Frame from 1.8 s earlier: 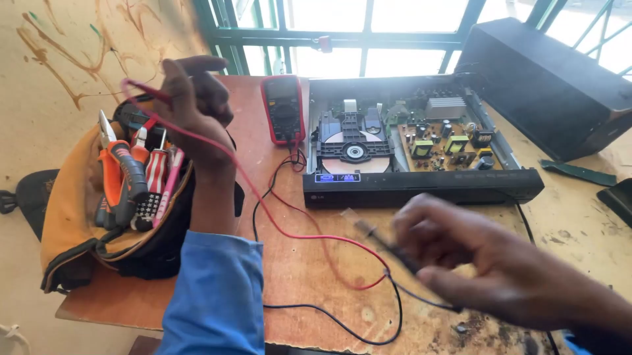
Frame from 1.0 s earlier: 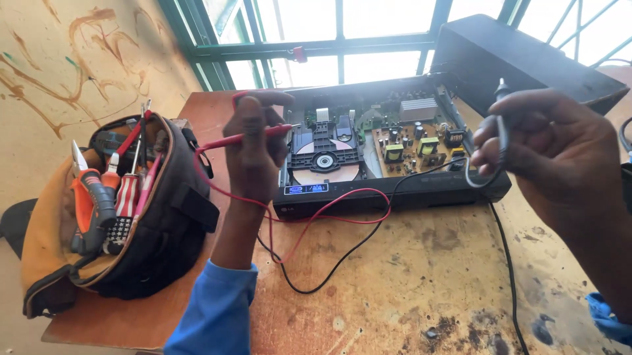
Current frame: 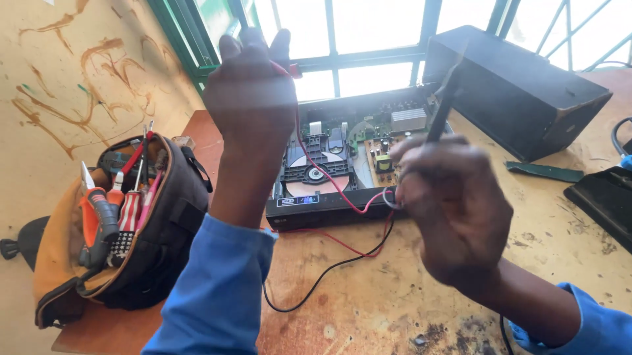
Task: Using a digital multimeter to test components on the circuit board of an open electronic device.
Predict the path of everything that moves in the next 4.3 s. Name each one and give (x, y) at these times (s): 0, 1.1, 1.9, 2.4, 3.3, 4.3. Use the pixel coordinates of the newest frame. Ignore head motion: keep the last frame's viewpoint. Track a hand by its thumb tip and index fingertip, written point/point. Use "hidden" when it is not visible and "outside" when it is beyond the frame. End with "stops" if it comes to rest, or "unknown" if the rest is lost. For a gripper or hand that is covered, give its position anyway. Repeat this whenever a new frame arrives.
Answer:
red multimeter test probe: (278, 69) (310, 178) (269, 145) (367, 174) (437, 227) (450, 263)
black multimeter test probe: (443, 106) (414, 151) (567, 167) (535, 180) (516, 188) (514, 185)
left hand: (281, 38)/(263, 52) (348, 159)/(341, 181) (257, 131)/(282, 136) (401, 173)/(392, 169) (467, 226)/(472, 199) (476, 266)/(467, 255)
right hand: (413, 179)/(414, 166) (397, 160)/(378, 128) (539, 168)/(511, 160) (483, 215)/(494, 167) (476, 215)/(479, 176) (473, 217)/(480, 175)

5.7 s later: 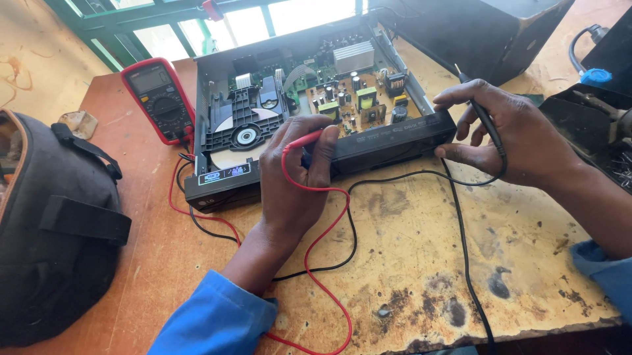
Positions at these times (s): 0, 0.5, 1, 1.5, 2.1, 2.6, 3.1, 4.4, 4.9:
red multimeter test probe: (308, 139) (309, 140) (309, 139) (308, 140) (302, 132) (303, 125) (296, 88) (314, 92) (317, 92)
left hand: (332, 128)/(334, 131) (333, 129)/(334, 134) (333, 128)/(334, 134) (332, 129)/(335, 135) (318, 128)/(317, 129) (314, 122)/(316, 119) (311, 104)/(307, 104) (314, 113)/(312, 89) (316, 100)/(315, 90)
right hand: (440, 157)/(442, 105) (440, 158)/(439, 106) (442, 157)/(440, 106) (442, 156)/(441, 105) (443, 157)/(442, 106) (443, 155)/(442, 108) (442, 153)/(442, 107) (447, 150)/(448, 103) (450, 149)/(451, 101)

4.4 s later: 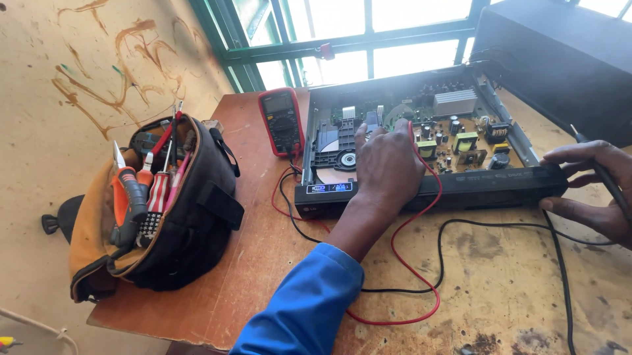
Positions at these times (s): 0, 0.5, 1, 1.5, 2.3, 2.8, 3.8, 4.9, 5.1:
red multimeter test probe: (411, 130) (414, 131) (432, 126) (369, 122) (263, 124) (271, 121) (266, 121) (249, 110) (320, 105)
black multimeter test probe: (602, 173) (601, 164) hidden hidden (285, 135) (294, 131) (297, 133) (546, 98) (631, 86)
left hand: (407, 149)/(409, 127) (412, 137)/(411, 129) (431, 153)/(423, 137) (351, 117)/(347, 116) (282, 134)/(275, 127) (282, 134)/(283, 133) (279, 131)/(284, 136) (256, 104)/(273, 118) (341, 112)/(354, 122)

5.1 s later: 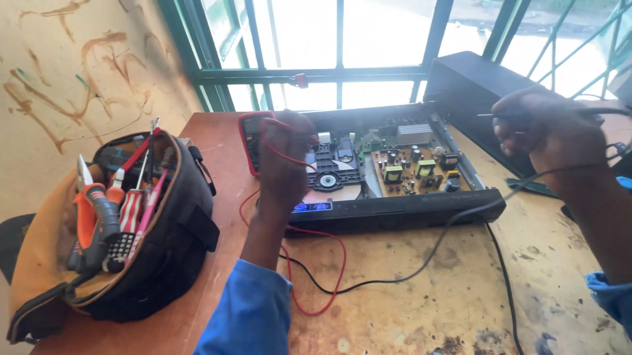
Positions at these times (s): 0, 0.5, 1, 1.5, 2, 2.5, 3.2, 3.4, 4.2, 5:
red multimeter test probe: (280, 124) (371, 158) (385, 157) (391, 164) (389, 171) (388, 169) (375, 149) (236, 114) (223, 136) (219, 99)
black multimeter test probe: (528, 114) (501, 124) (491, 125) (490, 126) (492, 128) (489, 128) stops
left hand: (301, 131)/(313, 140) (386, 161)/(387, 161) (386, 161)/(385, 168) (375, 172)/(384, 174) (379, 181)/(385, 175) (373, 178)/(383, 172) (384, 137)/(386, 137) (238, 101)/(254, 110) (238, 128)/(244, 146) (244, 104)/(260, 107)
right hand: (524, 104)/(498, 110) (485, 120)/(475, 129) (478, 122)/(469, 127) (473, 125)/(465, 130) (471, 128)/(465, 133) (470, 127)/(464, 131) (469, 127)/(463, 130) stops

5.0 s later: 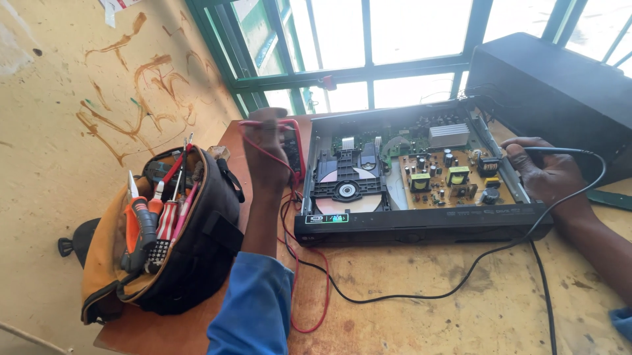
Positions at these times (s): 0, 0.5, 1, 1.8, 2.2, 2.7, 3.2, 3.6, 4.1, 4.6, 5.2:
red multimeter test probe: (255, 123) (392, 175) (400, 177) stops
left hand: (276, 127)/(291, 129) (403, 181)/(405, 165) (408, 186)/(400, 184) (408, 185)/(402, 181) (406, 184)/(403, 182) (403, 183)/(403, 180) (405, 184)/(401, 183) (404, 183)/(404, 175) (407, 185)/(404, 181) (411, 186)/(404, 184) (406, 182)/(403, 187)

